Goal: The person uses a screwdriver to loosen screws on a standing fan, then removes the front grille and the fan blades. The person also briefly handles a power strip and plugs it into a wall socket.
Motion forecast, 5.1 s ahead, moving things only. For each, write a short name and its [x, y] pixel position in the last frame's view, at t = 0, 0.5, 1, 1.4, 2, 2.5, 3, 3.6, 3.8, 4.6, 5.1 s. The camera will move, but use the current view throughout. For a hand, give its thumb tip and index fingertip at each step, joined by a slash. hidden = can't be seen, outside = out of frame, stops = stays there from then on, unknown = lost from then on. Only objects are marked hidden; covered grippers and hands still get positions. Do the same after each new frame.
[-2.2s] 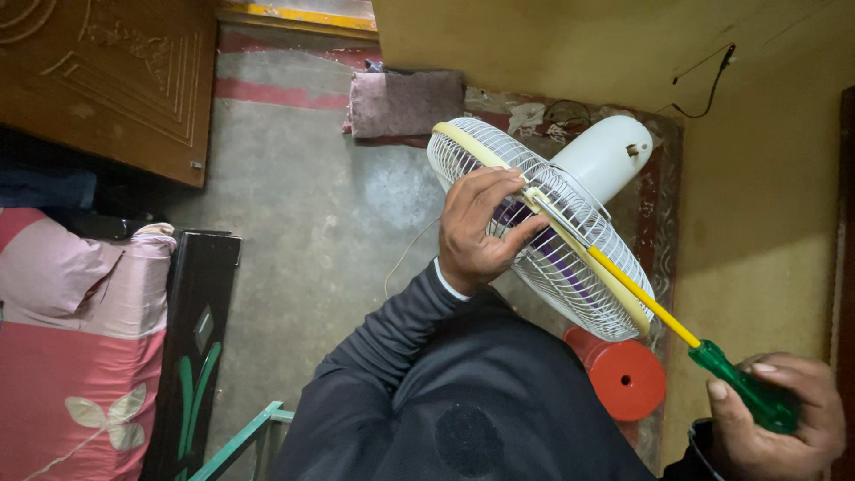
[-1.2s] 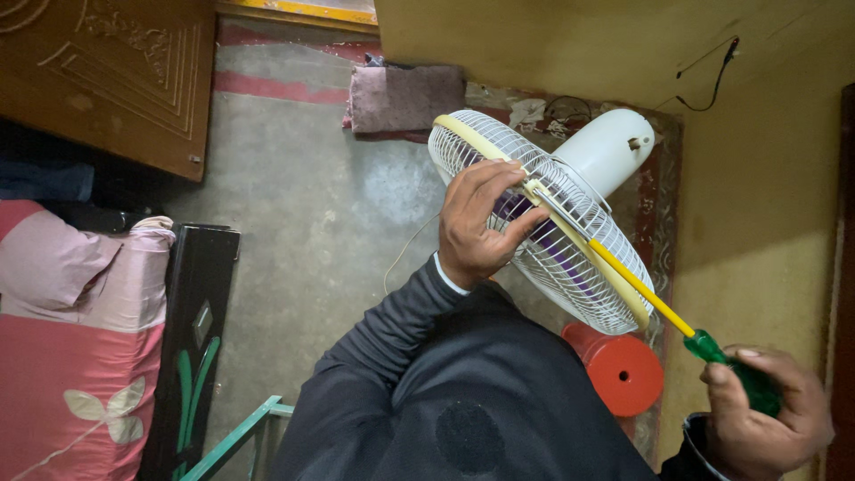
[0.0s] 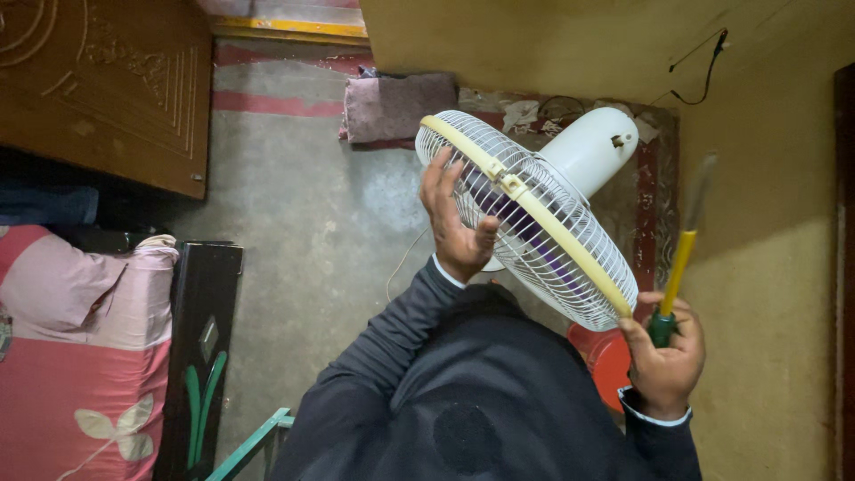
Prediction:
yellow screwdriver with green handle: [681, 261] [602, 263] [602, 276] [584, 280] [640, 299] [581, 285] [546, 297] [485, 287] [454, 277] [437, 256] [443, 267]
white front fan grille with cream rim: [514, 227] [506, 228] [506, 229] [505, 227] [509, 226] [505, 222] [488, 227] [433, 258] [427, 264] [436, 280] [389, 261]
left hand: [492, 223]/[456, 164] [440, 195]/[464, 195] [449, 189]/[475, 186] [450, 190]/[471, 185] [455, 193]/[474, 188] [455, 192]/[474, 186] [451, 195]/[465, 193] [409, 223]/[423, 217] [385, 237]/[399, 230] [404, 294]/[404, 286] [409, 252]/[406, 249]
right hand: [624, 319]/[646, 310] [607, 321]/[630, 306] [610, 323]/[632, 316] [590, 326]/[626, 313] [613, 312]/[639, 322] [585, 307]/[614, 297] [568, 324]/[589, 305] [513, 329]/[517, 310] [485, 311]/[488, 295] [463, 283]/[464, 268] [467, 295]/[478, 290]

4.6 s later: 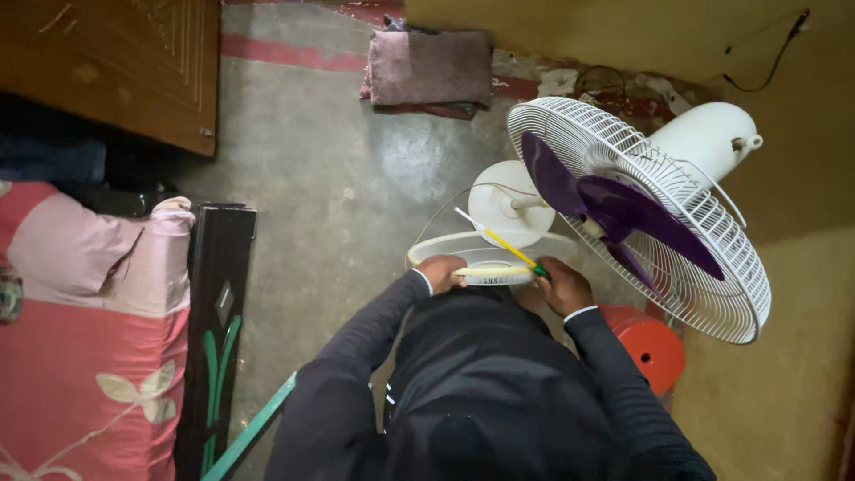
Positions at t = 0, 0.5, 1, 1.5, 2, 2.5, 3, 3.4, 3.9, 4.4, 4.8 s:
yellow screwdriver with green handle: [506, 246] [506, 255] [518, 258] [515, 255] [507, 254] [504, 258] [501, 263] [494, 253] [518, 255] [544, 261] [565, 272]
white front fan grille with cream rim: [489, 265] [429, 241] [432, 223] [424, 223] [426, 219] [431, 219] [421, 188] stops
left hand: [464, 283]/[462, 274] [460, 233]/[454, 229] [443, 213]/[442, 210] [430, 193]/[430, 193] [428, 189]/[429, 192] [429, 184]/[429, 185] [420, 217]/[415, 212] [418, 250]/[421, 247] [448, 224]/[449, 232] [522, 193]/[523, 191] [579, 209]/[576, 216]
right hand: [535, 277]/[537, 261] [533, 287]/[542, 282] [544, 283]/[545, 276] [541, 276]/[544, 269] [533, 274]/[536, 267] [531, 280]/[534, 272] [532, 284]/[533, 274] [527, 279]/[531, 266] [549, 290]/[553, 274] [569, 301]/[575, 284] [590, 308]/[598, 293]

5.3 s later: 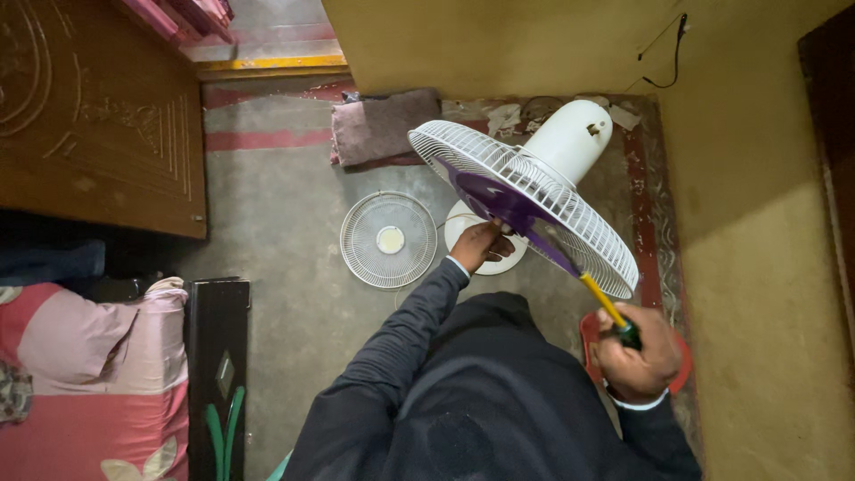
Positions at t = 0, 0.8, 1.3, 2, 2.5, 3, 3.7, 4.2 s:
yellow screwdriver with green handle: [597, 293] [590, 270] [593, 270] [595, 265] [593, 265] [595, 268] [594, 268] [603, 285]
left hand: [495, 222]/[507, 236] [516, 238]/[500, 223] stops
right hand: [608, 311]/[624, 306] [616, 307]/[647, 271] [618, 311]/[647, 274] [619, 307]/[647, 270] [617, 307]/[646, 272] [620, 307]/[645, 271] [620, 309]/[645, 271] [633, 314]/[646, 287]

